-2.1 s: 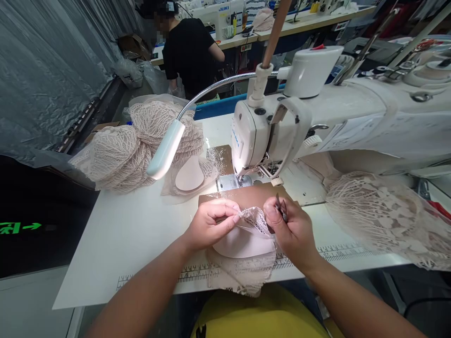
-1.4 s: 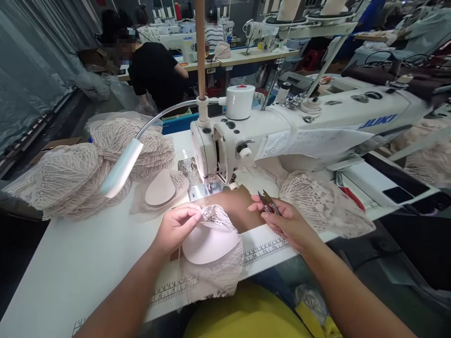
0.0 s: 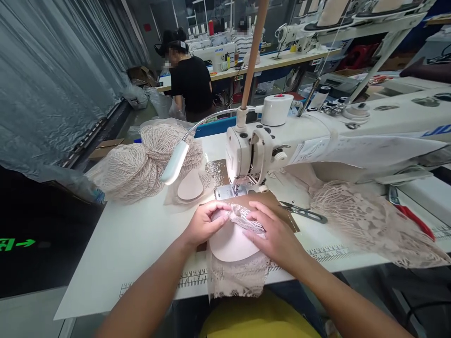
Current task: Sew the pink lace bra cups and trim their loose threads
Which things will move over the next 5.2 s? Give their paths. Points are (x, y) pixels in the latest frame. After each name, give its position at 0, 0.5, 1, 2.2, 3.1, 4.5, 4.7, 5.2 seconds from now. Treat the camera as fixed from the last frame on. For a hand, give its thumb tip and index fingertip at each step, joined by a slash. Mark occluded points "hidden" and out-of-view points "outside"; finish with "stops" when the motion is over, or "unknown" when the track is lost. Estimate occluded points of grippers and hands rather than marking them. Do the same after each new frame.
pink lace bra cup: (235, 246) (236, 249) (234, 249) (235, 248) (236, 251) (237, 238) (237, 237) (233, 234)
left hand: (230, 217)/(231, 210) (229, 214)/(228, 203) (230, 213)/(229, 208) (234, 217)/(230, 211) (236, 218)/(229, 218) (237, 205)/(232, 212) (237, 204)/(232, 211) (232, 200)/(233, 202)
right hand: (247, 230)/(248, 223) (248, 226)/(249, 219) (242, 217)/(242, 219) (240, 217)/(245, 228) (238, 218)/(237, 222) (253, 211)/(248, 218) (247, 207)/(241, 212) (245, 206)/(243, 212)

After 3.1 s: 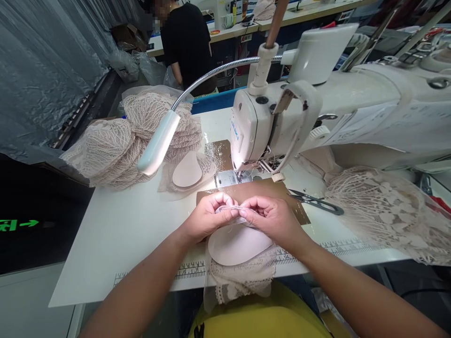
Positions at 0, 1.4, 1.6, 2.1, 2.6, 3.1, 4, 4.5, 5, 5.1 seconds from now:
pink lace bra cup: (239, 249) (240, 231) (240, 229) (235, 226) (244, 226) (249, 228) (238, 223) stops
left hand: (240, 212)/(232, 210) (241, 194)/(235, 201) (241, 192)/(235, 200) (235, 188)/(236, 190) (243, 201)/(243, 203) (247, 215)/(241, 204) (239, 203)/(237, 206) (238, 201)/(238, 204) stops
right hand: (242, 210)/(241, 213) (260, 201)/(253, 209) (252, 196)/(245, 201) (250, 195)/(247, 201) (249, 196)/(246, 201) (249, 196)/(246, 202) (252, 191)/(246, 198) stops

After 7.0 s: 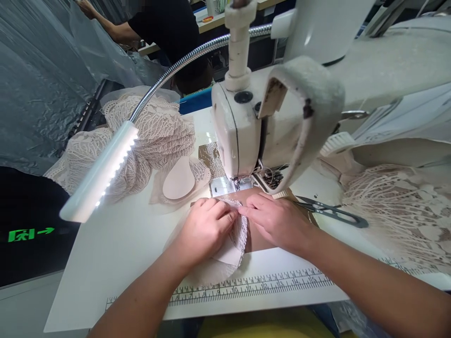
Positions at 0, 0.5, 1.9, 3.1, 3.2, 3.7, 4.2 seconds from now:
pink lace bra cup: (230, 246) (229, 241) (230, 231) (232, 230) (232, 229) (230, 227) (229, 225)
left hand: (233, 219)/(237, 215) (230, 207)/(226, 190) (238, 205)/(237, 185) (237, 207)/(242, 195) (236, 205)/(242, 194) (231, 203)/(245, 189) (225, 210)/(238, 199)
right hand: (250, 211)/(241, 213) (251, 207)/(246, 213) (255, 199)/(248, 206) (255, 197)/(241, 198) (254, 198)/(241, 198) (253, 198)/(243, 201) (252, 198)/(238, 197)

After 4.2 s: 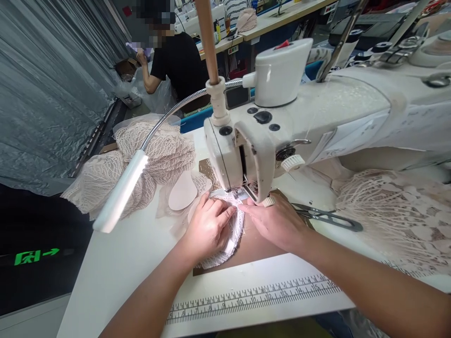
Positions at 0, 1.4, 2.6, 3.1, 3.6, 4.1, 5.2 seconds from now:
pink lace bra cup: (230, 235) (228, 231) (213, 224) (216, 224) (213, 221) (217, 215) (224, 230)
left hand: (226, 221)/(237, 209) (233, 222)/(241, 212) (198, 218)/(185, 231) (218, 219)/(218, 202) (205, 220)/(201, 207) (229, 222)/(240, 212) (227, 219)/(239, 205)
right hand: (250, 208)/(237, 207) (251, 203)/(240, 200) (241, 232)/(239, 233) (241, 233)/(237, 229) (240, 235)/(238, 232) (243, 228)/(243, 232) (251, 208)/(240, 207)

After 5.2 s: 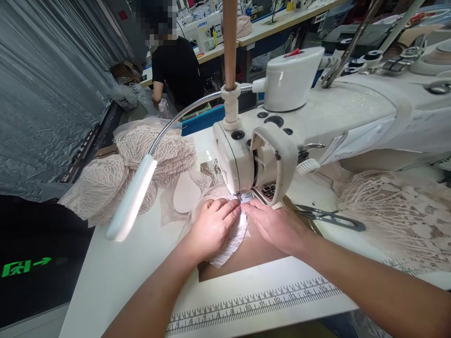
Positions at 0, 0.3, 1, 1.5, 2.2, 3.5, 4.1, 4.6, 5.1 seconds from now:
pink lace bra cup: (230, 234) (229, 233) (226, 217) (218, 206) (214, 203) (218, 205) (215, 201) (212, 194) (210, 189)
left hand: (231, 222)/(243, 208) (231, 220)/(243, 207) (237, 229)/(239, 208) (231, 221)/(230, 226) (235, 230)/(243, 214) (236, 236)/(245, 227) (236, 225)/(243, 213) (234, 221)/(242, 208) (230, 214)/(240, 205)
right hand: (256, 211)/(244, 210) (257, 212)/(244, 211) (257, 212)/(243, 211) (256, 215)/(245, 216) (256, 217)/(245, 217) (259, 230)/(249, 232) (257, 232)/(251, 235) (260, 225)/(247, 225) (258, 212)/(243, 208)

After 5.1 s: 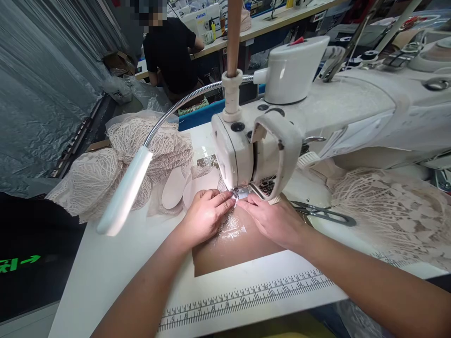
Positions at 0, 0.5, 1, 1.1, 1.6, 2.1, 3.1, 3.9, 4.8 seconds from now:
pink lace bra cup: (206, 185) (201, 183) (220, 215) (222, 217) (217, 214) (211, 205) (200, 193) (194, 189) (238, 256)
black thread snips: (323, 213) (323, 213) (323, 213) (323, 213) (323, 213) (323, 213) (323, 213) (323, 213) (304, 204)
pink lace bra cup: (173, 190) (173, 190) (159, 218) stops
left hand: (226, 210)/(237, 201) (224, 211)/(232, 195) (231, 222)/(233, 214) (235, 222)/(238, 214) (240, 225)/(244, 209) (239, 224)/(241, 208) (222, 212)/(235, 198) (222, 208)/(220, 191) (229, 239)/(219, 202)
right hand: (254, 208)/(240, 204) (254, 208)/(240, 204) (256, 203)/(245, 204) (255, 204)/(245, 204) (253, 218)/(244, 219) (252, 224)/(249, 225) (248, 214)/(239, 209) (258, 220)/(250, 213) (314, 207)/(311, 208)

